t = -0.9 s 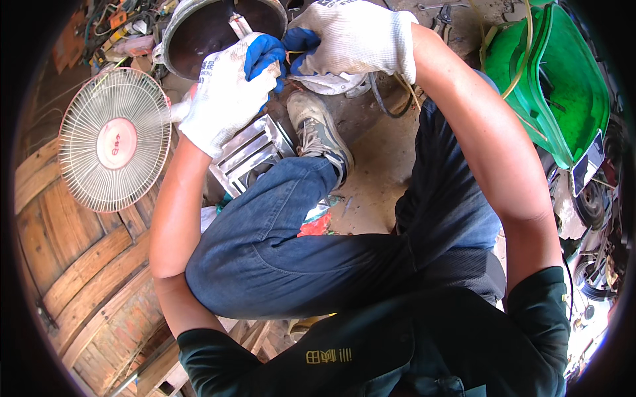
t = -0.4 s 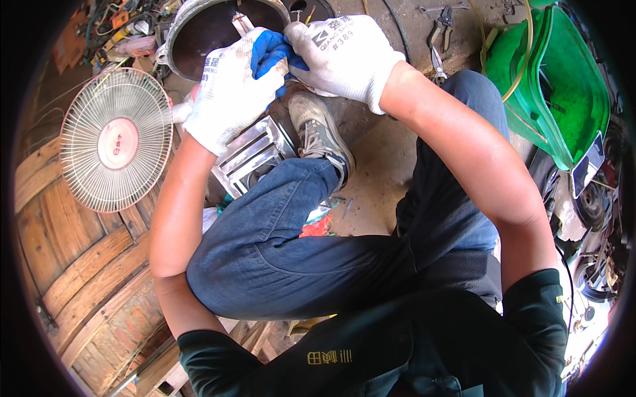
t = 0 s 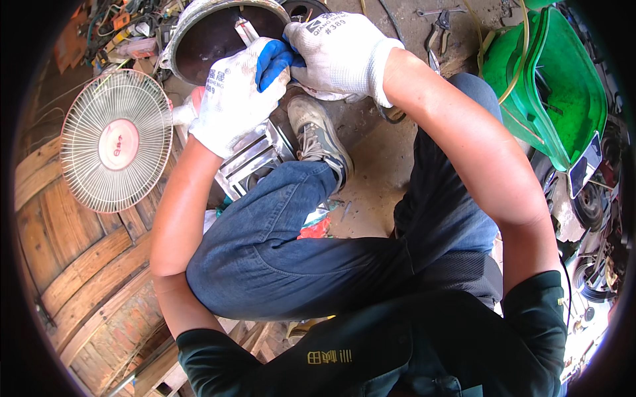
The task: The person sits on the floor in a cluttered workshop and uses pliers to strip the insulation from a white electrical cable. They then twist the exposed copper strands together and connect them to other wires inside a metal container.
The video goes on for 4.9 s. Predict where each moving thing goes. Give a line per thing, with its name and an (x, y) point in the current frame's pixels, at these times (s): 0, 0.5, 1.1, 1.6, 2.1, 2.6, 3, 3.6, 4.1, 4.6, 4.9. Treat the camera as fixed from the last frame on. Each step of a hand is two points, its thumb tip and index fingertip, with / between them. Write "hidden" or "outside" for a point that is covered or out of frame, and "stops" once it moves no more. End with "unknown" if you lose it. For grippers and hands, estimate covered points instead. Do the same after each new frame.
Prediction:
left hand: (288, 73)/(279, 50) (295, 71)/(285, 47) (294, 80)/(290, 51) (294, 80)/(291, 52) (295, 78)/(293, 51) (297, 77)/(287, 48) (291, 84)/(285, 49) (291, 81)/(282, 50) (289, 82)/(290, 57) (288, 81)/(284, 55) (290, 79)/(284, 54)
right hand: (295, 65)/(293, 38) (298, 63)/(304, 42) (305, 55)/(306, 52) (306, 53)/(317, 61) (313, 60)/(300, 53) (311, 60)/(305, 54) (310, 63)/(309, 54) (301, 64)/(299, 45) (307, 75)/(293, 55) (304, 65)/(301, 65) (311, 65)/(304, 46)

